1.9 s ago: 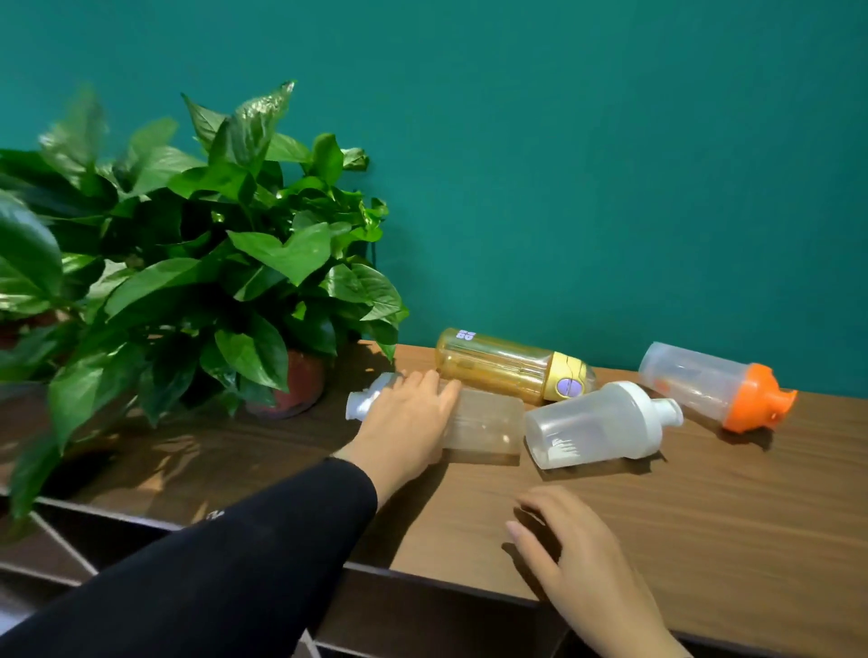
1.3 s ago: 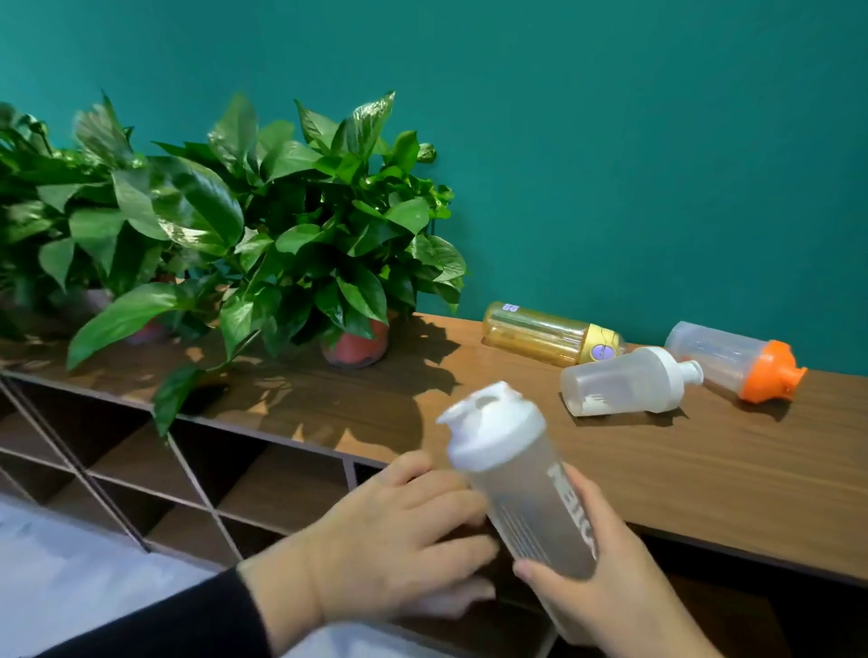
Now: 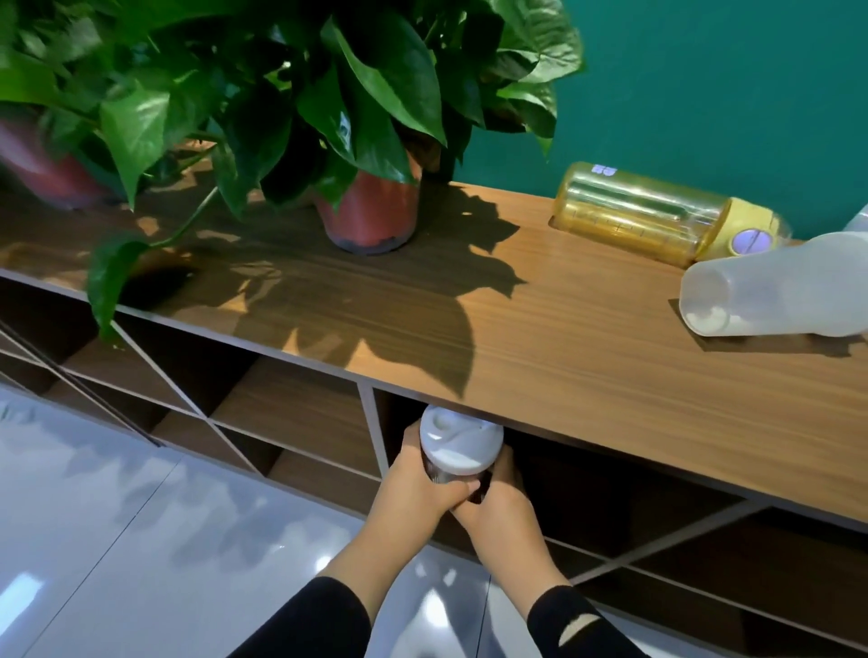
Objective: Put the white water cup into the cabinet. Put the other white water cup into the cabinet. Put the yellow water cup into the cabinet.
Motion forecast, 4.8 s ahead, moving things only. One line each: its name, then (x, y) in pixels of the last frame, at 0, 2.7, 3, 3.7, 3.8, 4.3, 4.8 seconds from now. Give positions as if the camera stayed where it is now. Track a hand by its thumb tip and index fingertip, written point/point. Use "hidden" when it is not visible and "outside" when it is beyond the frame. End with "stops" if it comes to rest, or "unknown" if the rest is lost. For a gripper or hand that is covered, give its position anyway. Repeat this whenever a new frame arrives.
short white shaker cup: (784, 290) hidden (571, 491) stops
yellow water bottle: (669, 220) (669, 220) (669, 220) (669, 220) (669, 220) (720, 212) outside

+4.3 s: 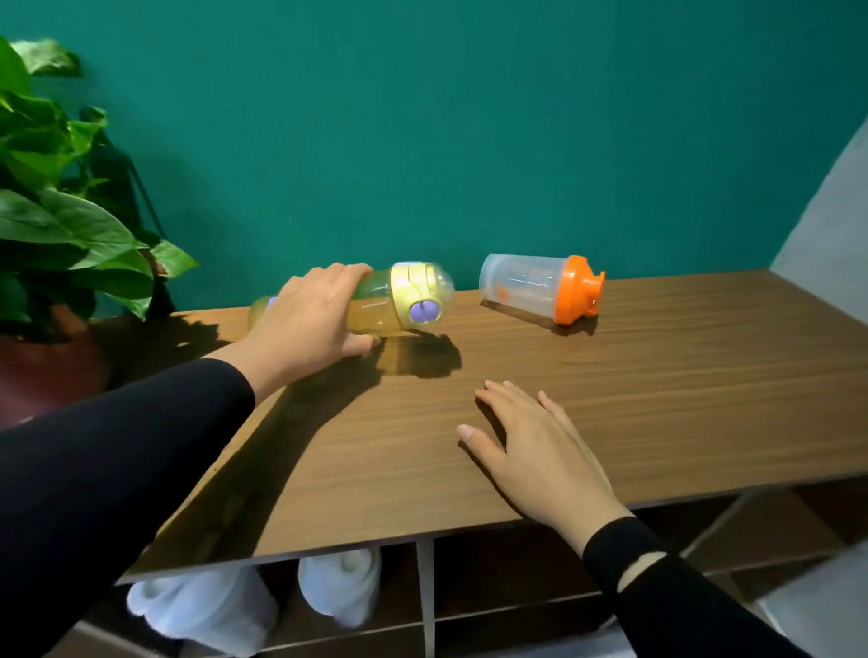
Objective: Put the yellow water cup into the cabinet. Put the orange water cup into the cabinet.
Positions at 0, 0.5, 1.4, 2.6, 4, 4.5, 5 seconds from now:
yellow water bottle: (359, 304) (717, 638) (499, 550) (491, 562) stops
clear shaker cup with orange lid: (541, 286) (541, 286) (541, 286) (541, 286) (630, 583) (609, 556) (594, 536)
left hand: (376, 341)/(366, 271) outside/(599, 527) (499, 591)/(500, 586) (489, 368)/(469, 342) outside/(617, 554) unknown
right hand: (465, 423)/(473, 381) outside/(634, 607) (478, 588)/(513, 532) (556, 316)/(625, 275) unknown

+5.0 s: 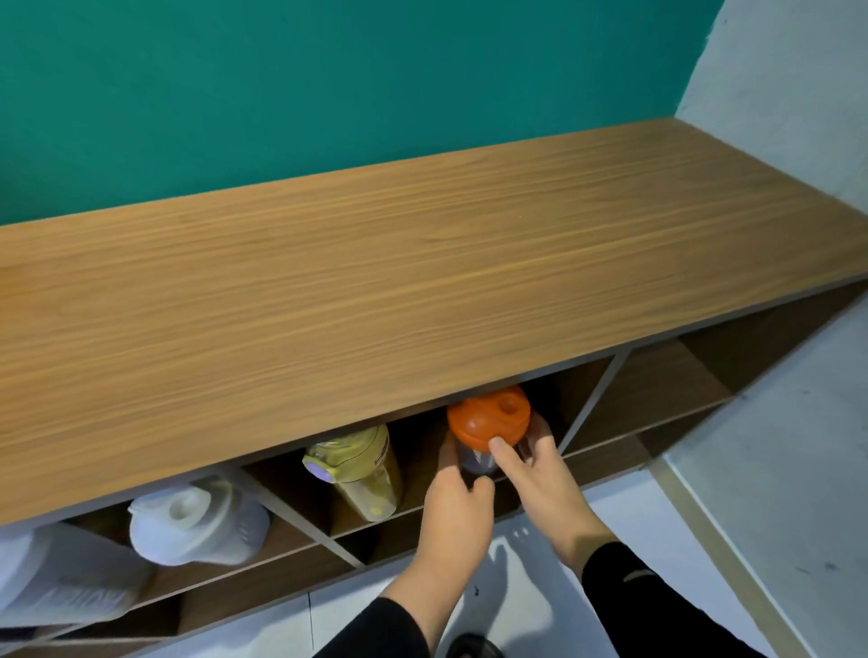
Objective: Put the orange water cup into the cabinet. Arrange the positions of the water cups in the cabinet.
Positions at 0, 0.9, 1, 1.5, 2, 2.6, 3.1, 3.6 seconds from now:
tall white shaker cup with lettering: (61, 577) (61, 577) (61, 577) (61, 577) (61, 577) (61, 577) (61, 577) (87, 550)
yellow water bottle: (357, 471) (359, 467) (362, 464) (373, 460) stops
left hand: (479, 482)/(484, 482) (362, 518)/(335, 468) (366, 517)/(348, 480) (359, 533)/(359, 488) (177, 612)/(152, 575) (182, 577)/(189, 564) (31, 637)/outside (32, 644)/(30, 583)
right hand: (495, 432)/(507, 412) (376, 510)/(381, 484) (382, 501)/(380, 486) (395, 505)/(395, 506) (211, 582)/(260, 504) (218, 590)/(260, 515) (88, 630)/(90, 562) (99, 584)/(120, 512)

